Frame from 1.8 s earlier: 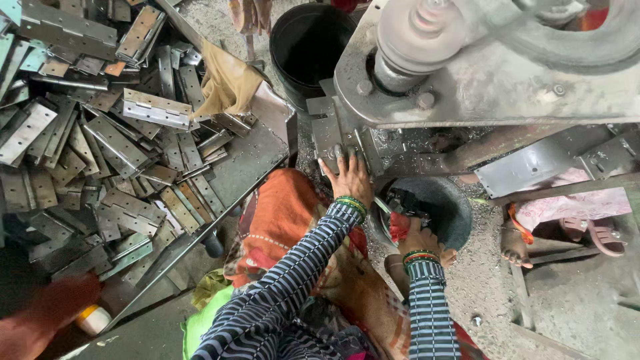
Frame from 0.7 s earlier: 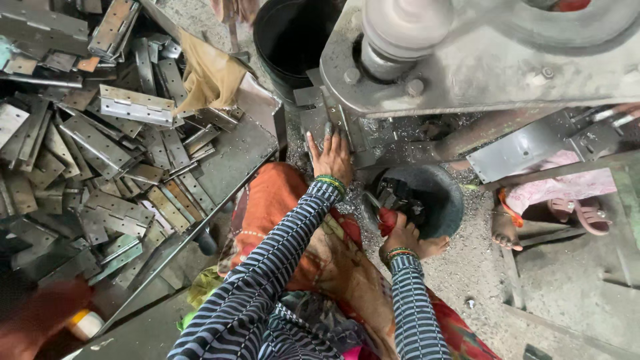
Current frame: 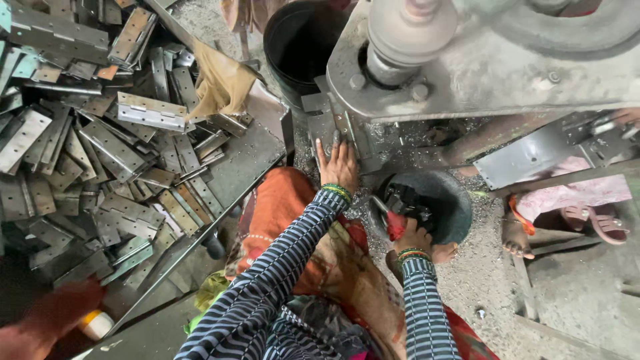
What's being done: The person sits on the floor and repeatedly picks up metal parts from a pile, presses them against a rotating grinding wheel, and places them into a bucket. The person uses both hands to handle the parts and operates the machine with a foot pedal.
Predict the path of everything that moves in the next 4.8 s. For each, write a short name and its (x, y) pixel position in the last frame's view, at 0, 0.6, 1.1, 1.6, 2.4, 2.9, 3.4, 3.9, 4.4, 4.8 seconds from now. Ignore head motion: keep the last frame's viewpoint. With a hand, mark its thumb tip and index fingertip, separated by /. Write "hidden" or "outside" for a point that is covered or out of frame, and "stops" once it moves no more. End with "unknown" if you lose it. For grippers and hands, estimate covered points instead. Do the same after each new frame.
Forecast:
dark steel hinge: (343, 134) (343, 134) (344, 127) (343, 122) (333, 111) hidden hidden hidden hidden hidden
grey steel hinge: (128, 218) (128, 218) (128, 218) (128, 218) (128, 218) (128, 218) (128, 218) (118, 219) (247, 195) (353, 156)
left hand: (351, 163)/(348, 142) (348, 164)/(348, 141) (353, 152)/(349, 128) (348, 148)/(347, 125) (338, 140)/(344, 117) (360, 146)/(350, 122) (194, 190)/(151, 179) (156, 208)/(126, 218) (257, 183)/(255, 174) (364, 189)/(367, 157)

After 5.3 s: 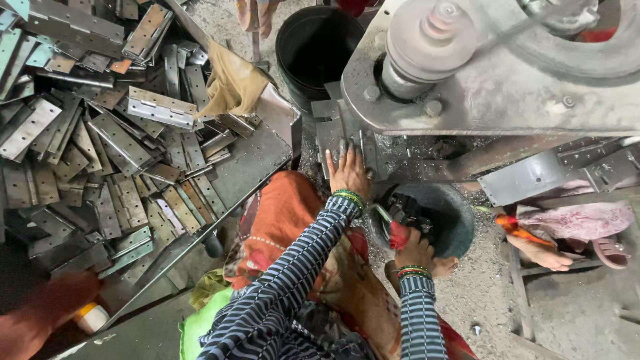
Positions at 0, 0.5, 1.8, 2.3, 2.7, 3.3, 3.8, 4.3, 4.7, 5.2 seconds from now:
grey steel hinge: (358, 155) (358, 151) (354, 147) (353, 141) (350, 134) (340, 117) (378, 190) (364, 158) stops
left hand: (371, 172)/(357, 145) (365, 173)/(356, 144) (354, 173)/(355, 149) (355, 158)/(356, 136) (354, 152)/(354, 128) (353, 142)/(349, 109) (360, 195)/(373, 182) (378, 182)/(373, 160) (368, 186)/(358, 156) (370, 192)/(361, 162)

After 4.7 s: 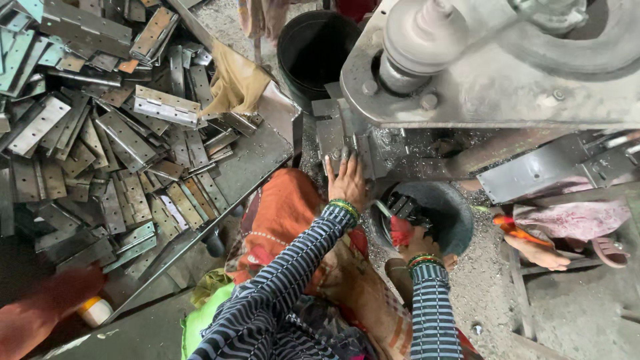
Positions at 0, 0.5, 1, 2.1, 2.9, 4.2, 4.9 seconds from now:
grey steel hinge: (359, 158) (362, 158) (362, 155) (352, 143) (349, 129) hidden hidden
left hand: (368, 183)/(358, 155) (370, 189)/(361, 160) (365, 192)/(358, 155) (361, 172)/(353, 143) (360, 157)/(355, 129) (345, 175)/(348, 150) (207, 194)/(169, 195)
right hand: (398, 246)/(417, 224) (394, 251)/(410, 225) (393, 256)/(405, 225) (397, 250)/(411, 222) (394, 256)/(407, 228) (399, 243)/(413, 219) (400, 245)/(414, 224)

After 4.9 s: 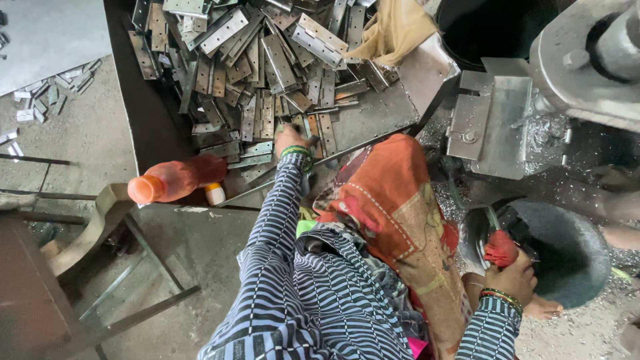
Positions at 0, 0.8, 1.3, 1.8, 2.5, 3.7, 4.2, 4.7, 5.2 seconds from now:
lever handle wrapped in red cloth: (500, 249) (498, 251) (497, 250) (494, 250) (493, 251) (486, 249) (487, 250) (489, 251) (496, 250)
tarnished steel hinge: (298, 132) (295, 131) (293, 134) (407, 114) (484, 150) (487, 133) (494, 118) (495, 100) (491, 122)
left hand: (321, 135)/(290, 125) (311, 135)/(289, 129) (298, 140)/(288, 135) (401, 121)/(397, 111) (485, 171)/(480, 139) (480, 166)/(488, 130) (483, 139)/(499, 114) (483, 131)/(500, 99) (496, 152)/(501, 113)
right hand: (491, 264)/(520, 249) (489, 267)/(519, 250) (489, 266)/(516, 248) (487, 261)/(515, 244) (483, 263)/(512, 249) (478, 265)/(506, 248) (480, 272)/(510, 246) (486, 266)/(516, 246) (488, 269)/(517, 249)

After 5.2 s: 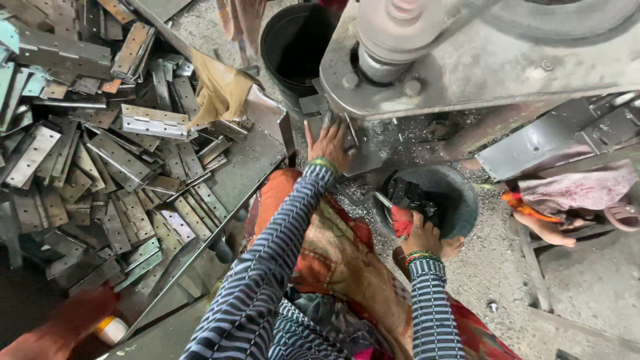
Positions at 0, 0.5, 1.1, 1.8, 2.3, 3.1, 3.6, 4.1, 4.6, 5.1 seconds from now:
tarnished steel hinge: (340, 130) (366, 160) (357, 151) (356, 147) (355, 147) (345, 138) (344, 131) (341, 123) hidden hidden
left hand: (358, 149)/(345, 118) (361, 170)/(372, 148) (359, 185)/(358, 148) (357, 173)/(353, 145) (358, 180)/(352, 150) (352, 166)/(347, 139) (346, 153)/(346, 129) (345, 143)/(345, 120) (343, 134)/(345, 117) (357, 142)/(349, 118)

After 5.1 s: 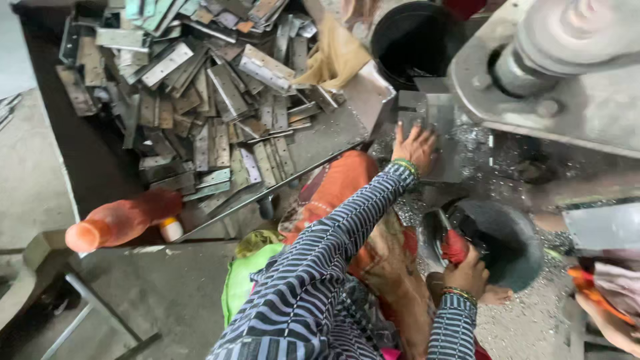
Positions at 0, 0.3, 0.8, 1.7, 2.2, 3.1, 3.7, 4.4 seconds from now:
large shiny steel hinge: (266, 69) (266, 69) (258, 70) (427, 169) (433, 154) (438, 157) (435, 157) (431, 139)
left hand: (441, 152)/(442, 125) (366, 162)/(372, 132) (276, 66)/(281, 53) (406, 183)/(421, 176) (442, 177)/(435, 144) (432, 193)/(429, 158) (431, 190)/(430, 157) (423, 166)/(431, 142)
right hand: (450, 262)/(472, 240) (448, 263)/(470, 241) (447, 264)/(470, 244) (442, 265)/(465, 245) (448, 268)/(474, 249) (444, 267)/(467, 248) (437, 260)/(464, 242) (446, 256)/(470, 243)

